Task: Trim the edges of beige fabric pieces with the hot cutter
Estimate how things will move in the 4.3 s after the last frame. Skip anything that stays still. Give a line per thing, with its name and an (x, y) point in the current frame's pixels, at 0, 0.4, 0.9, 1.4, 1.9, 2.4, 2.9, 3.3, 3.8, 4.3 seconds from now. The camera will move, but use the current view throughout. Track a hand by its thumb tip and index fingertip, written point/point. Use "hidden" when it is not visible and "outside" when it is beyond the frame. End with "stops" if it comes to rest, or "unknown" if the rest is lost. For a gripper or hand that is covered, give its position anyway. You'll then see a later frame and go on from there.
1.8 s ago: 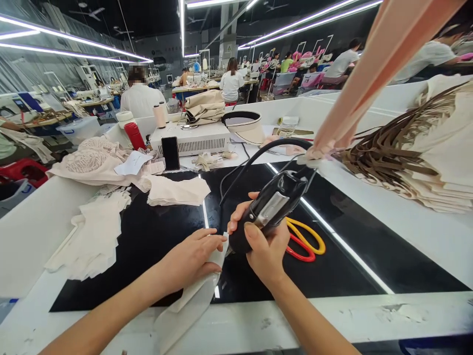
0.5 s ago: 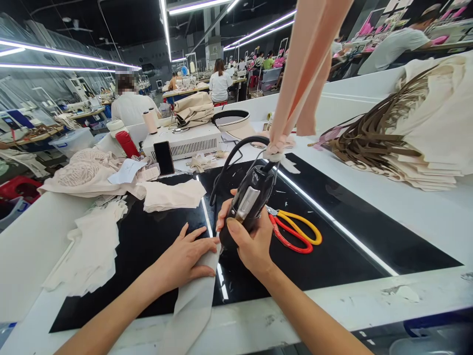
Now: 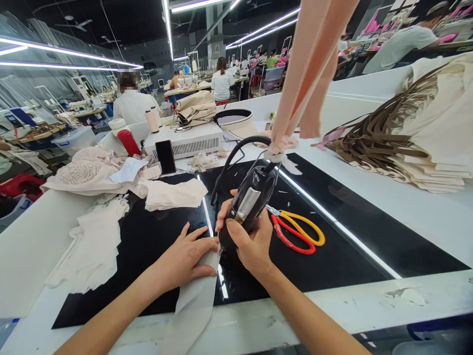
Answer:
black handheld hot cutter: (249, 202) (247, 202) (246, 201) (246, 206) (245, 213) (257, 209) (259, 219) (269, 223) (243, 195) (223, 190)
beige fabric piece: (197, 296) (195, 297) (197, 296) (196, 300) (196, 299) (200, 270) (197, 280) (196, 284) stops
left hand: (213, 274)/(216, 256) (211, 273)/(218, 253) (213, 274)/(219, 253) (214, 275)/(221, 251) (212, 270)/(216, 246) (189, 269)/(204, 271) (201, 245)/(211, 246) (200, 251)/(206, 253) (199, 255)/(207, 254) (201, 255)/(208, 255)
right hand: (222, 216)/(229, 204) (220, 217)/(227, 206) (220, 214)/(228, 202) (220, 221)/(228, 205) (221, 229)/(227, 209) (234, 228)/(237, 199) (235, 237)/(237, 209) (243, 240)/(243, 211) (219, 214)/(228, 190) (202, 203)/(212, 184)

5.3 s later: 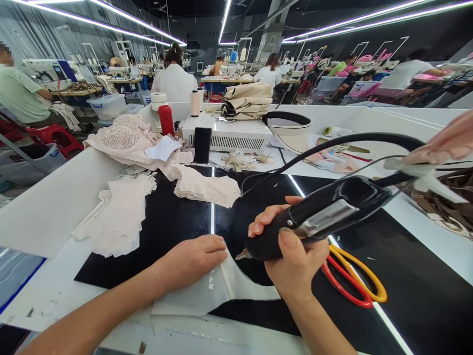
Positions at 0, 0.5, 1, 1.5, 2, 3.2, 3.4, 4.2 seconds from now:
black handheld hot cutter: (316, 217) (318, 225) (312, 226) (323, 237) (393, 271) (354, 253) (345, 251) (333, 244)
beige fabric piece: (211, 289) (215, 288) (212, 287) (211, 287) (211, 272) (205, 271) (204, 271) (204, 267)
left hand: (220, 257)/(227, 260) (224, 269)/(228, 273) (221, 271)/(225, 274) (221, 272)/(225, 275) (236, 287)/(240, 289) (234, 294)/(242, 290) (234, 294)/(244, 290) (231, 282)/(235, 284)
right hand: (276, 222)/(286, 201) (277, 228)/(286, 208) (268, 230)/(279, 210) (276, 239)/(286, 218) (331, 276)/(334, 236) (301, 255)/(307, 229) (296, 257)/(302, 227) (285, 248)/(292, 225)

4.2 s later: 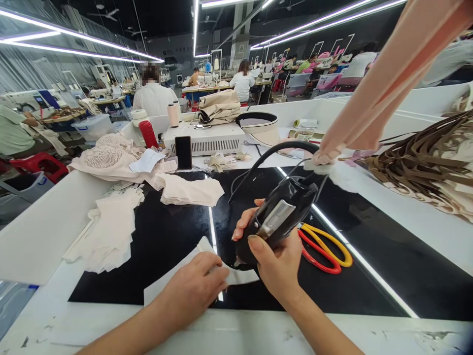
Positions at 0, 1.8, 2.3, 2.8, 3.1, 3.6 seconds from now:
black handheld hot cutter: (276, 218) (314, 200) stops
beige fabric piece: (197, 266) (242, 306) (218, 301) (182, 276) (185, 238) (193, 186)
right hand: (246, 229)/(255, 211) (265, 306)/(239, 294) (204, 285)/(194, 266) (193, 278)/(192, 273) (201, 230)/(201, 229) (210, 175)/(213, 173)

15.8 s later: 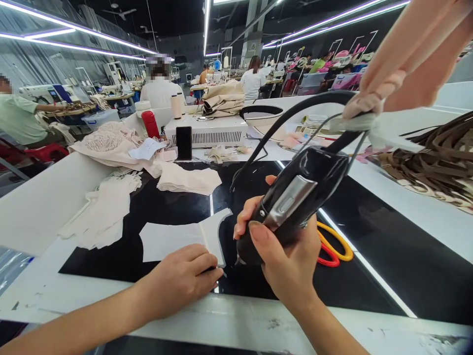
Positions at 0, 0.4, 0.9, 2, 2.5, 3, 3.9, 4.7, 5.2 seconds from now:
black handheld hot cutter: (291, 202) (291, 202) (283, 206) (281, 206) (278, 202) (275, 201) (275, 202) (275, 201) (276, 198)
beige fabric piece: (186, 239) (183, 243) (183, 242) (183, 241) (183, 241) (182, 238) (182, 237) (179, 237) (176, 236)
left hand: (218, 276)/(220, 271) outside/(243, 352) (214, 259)/(212, 266) (218, 258)/(216, 271) (217, 256)/(216, 264) (216, 255)/(218, 262) (216, 252)/(222, 257) (214, 260)/(221, 261) (215, 261)/(220, 260)
right hand: (247, 216)/(260, 204) (247, 213)/(261, 204) (240, 218)/(256, 209) (234, 219)/(254, 208) (234, 214)/(252, 208) (233, 215)/(251, 205) (232, 216)/(252, 202) (234, 216)/(254, 194) (237, 211)/(252, 202)

